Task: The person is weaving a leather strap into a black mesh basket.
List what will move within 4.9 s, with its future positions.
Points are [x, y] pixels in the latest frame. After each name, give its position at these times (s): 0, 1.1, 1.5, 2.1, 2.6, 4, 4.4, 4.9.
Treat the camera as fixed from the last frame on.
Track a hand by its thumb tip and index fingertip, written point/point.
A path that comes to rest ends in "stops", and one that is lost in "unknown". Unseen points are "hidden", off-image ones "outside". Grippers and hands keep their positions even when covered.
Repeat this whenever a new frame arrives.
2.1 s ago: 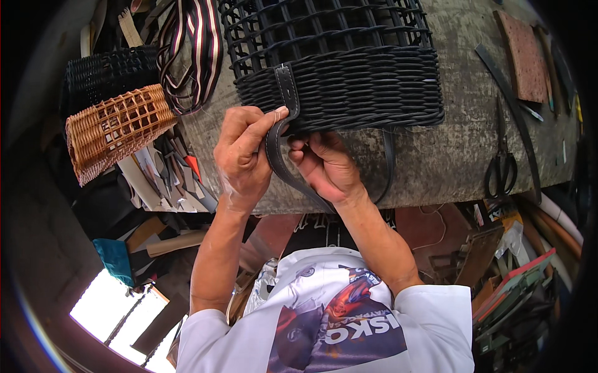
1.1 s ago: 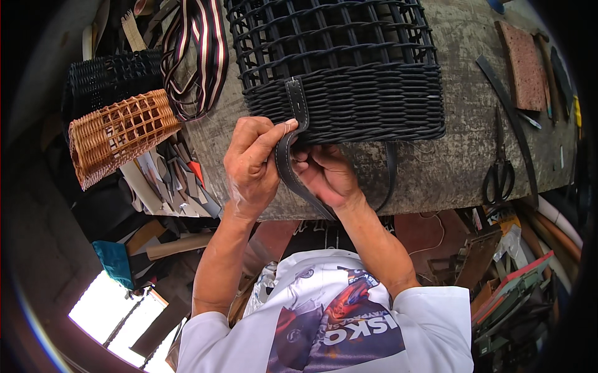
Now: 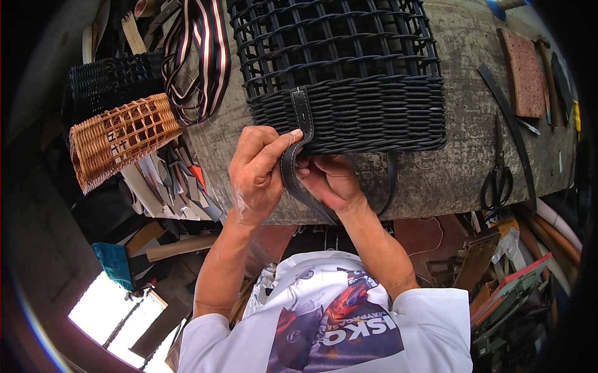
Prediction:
black stitched leather strap: [288, 168] [289, 168] [290, 167] [291, 166] [296, 166] [290, 166] [291, 167] [301, 171]
right hand: [322, 157]/[309, 139] [320, 159]/[311, 141] [320, 161]/[309, 147] [313, 164]/[299, 145] [308, 159]/[299, 143] [311, 159]/[301, 146] stops

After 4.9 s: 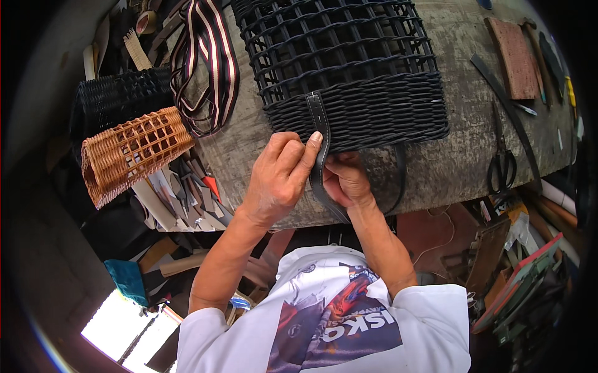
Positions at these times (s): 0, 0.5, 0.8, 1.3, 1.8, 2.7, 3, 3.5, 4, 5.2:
black woven mesh basket: [343, 65] [337, 63] [334, 62] [337, 59] [339, 63] [344, 115] [344, 115] [345, 114] [354, 98] [326, 50]
black stitched leather strap: [318, 170] [322, 169] [322, 170] [312, 168] [309, 169] [275, 158] [276, 157] [279, 157] [316, 169] [338, 168]
left hand: [306, 163]/[319, 131] [309, 163]/[319, 129] [306, 162]/[321, 131] [304, 161]/[318, 130] [297, 158]/[317, 130] [282, 139]/[296, 123] [279, 138]/[293, 123] [275, 140]/[299, 120] [300, 158]/[316, 126] [312, 152]/[327, 124]
right hand: [329, 158]/[327, 141] [328, 154]/[327, 137] [331, 156]/[336, 136] [333, 159]/[330, 149] [331, 155]/[326, 141] [318, 153]/[314, 141] [319, 154]/[315, 141] [318, 151]/[314, 139] [321, 158]/[322, 140] [344, 139]/[338, 133]

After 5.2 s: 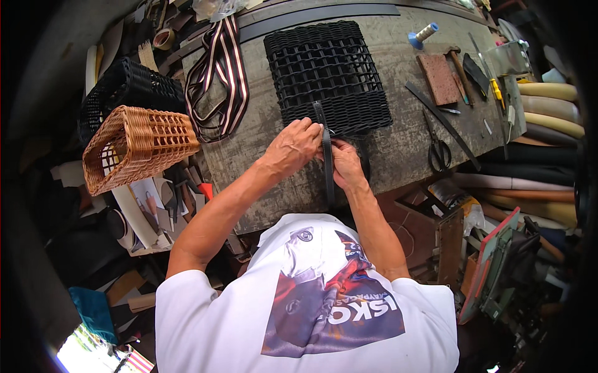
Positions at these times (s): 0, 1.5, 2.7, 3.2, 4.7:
needle with white thread: hidden [419, 195] hidden [318, 145] hidden
left hand: [309, 145]/[321, 124] [308, 141]/[321, 122] [311, 137]/[313, 123] [312, 140]/[322, 141] [320, 148]/[326, 155]
right hand: [326, 141]/[321, 138] [432, 213]/[429, 219] [323, 142]/[323, 122] [325, 145]/[325, 123] [323, 112]/[320, 100]

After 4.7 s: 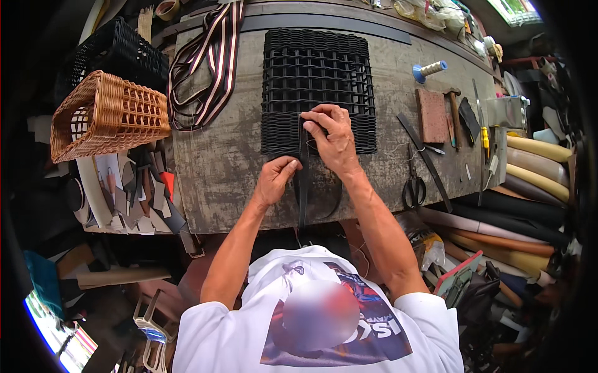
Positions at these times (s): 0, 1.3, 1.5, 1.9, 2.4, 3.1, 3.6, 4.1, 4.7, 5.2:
black woven mesh basket: [318, 89] [318, 89] [318, 89] [318, 89] [318, 88] [317, 87] [323, 91] [334, 97] [317, 87] [318, 84]
needle with white thread: hidden hidden hidden hidden hidden [306, 169] [308, 175] [310, 149] [331, 202] [405, 326]
left hand: [295, 162]/[299, 170] [288, 161]/[292, 169] [288, 160]/[289, 170] [288, 160]/[289, 169] [273, 155]/[280, 158] [276, 136]/[289, 143] [280, 132]/[292, 139] [285, 130]/[295, 140] [280, 126]/[291, 139] [276, 122]/[278, 145]
right hand: [307, 125]/[307, 112] [306, 148]/[303, 131] [310, 153]/[310, 133] [313, 154]/[317, 135] [298, 153]/[290, 150] [306, 175]/[298, 172] [309, 178]/[303, 173] [310, 157]/[316, 150] [343, 223]/[336, 226] [430, 332]/[414, 344]

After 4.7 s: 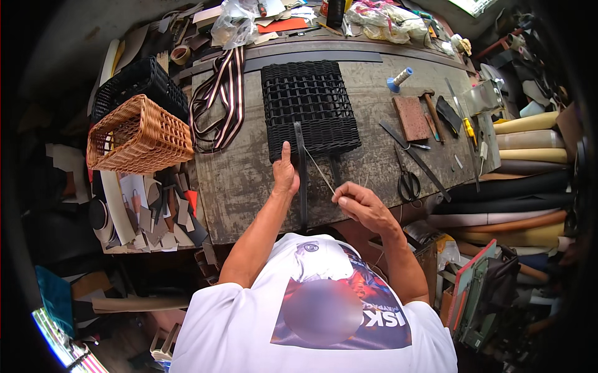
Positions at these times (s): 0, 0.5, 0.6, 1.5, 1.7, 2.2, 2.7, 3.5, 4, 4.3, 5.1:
needle with white thread: [329, 186] [401, 246] [423, 221] [425, 124] [438, 159] [432, 188] [407, 197] [391, 205] [352, 154] [317, 137] [314, 137]
left hand: [284, 143]/[293, 153] [281, 140]/[284, 160] [280, 139]/[282, 160] [301, 126]/[304, 131] [305, 122]/[306, 128] [305, 118]/[306, 123] [299, 117]/[301, 122] [295, 115]/[298, 120] [305, 119]/[306, 125] stops
right hand: [341, 202]/[336, 206] [429, 255]/[413, 260] [447, 229]/[436, 238] [453, 143]/[446, 136] [481, 173]/[481, 173] [478, 219]/[474, 214] [469, 239]/[470, 240] [457, 262]/[456, 259] [387, 180]/[384, 181] [321, 141]/[322, 137] [318, 143]/[318, 135]

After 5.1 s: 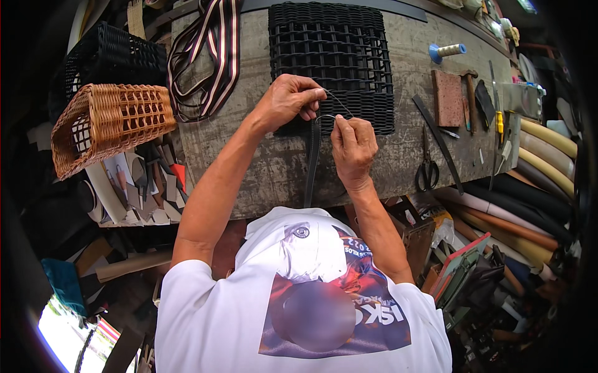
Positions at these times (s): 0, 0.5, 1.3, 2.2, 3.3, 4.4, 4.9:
needle with white thread: [333, 116] [326, 120] [324, 123] [323, 123] [337, 98] [333, 105] [306, 139]
right hand: [337, 124]/[340, 117] [334, 139]/[329, 127] [340, 143]/[326, 128] [324, 136]/[324, 130] [318, 123]/[321, 121] [312, 133]/[313, 125] [312, 151]/[307, 151]

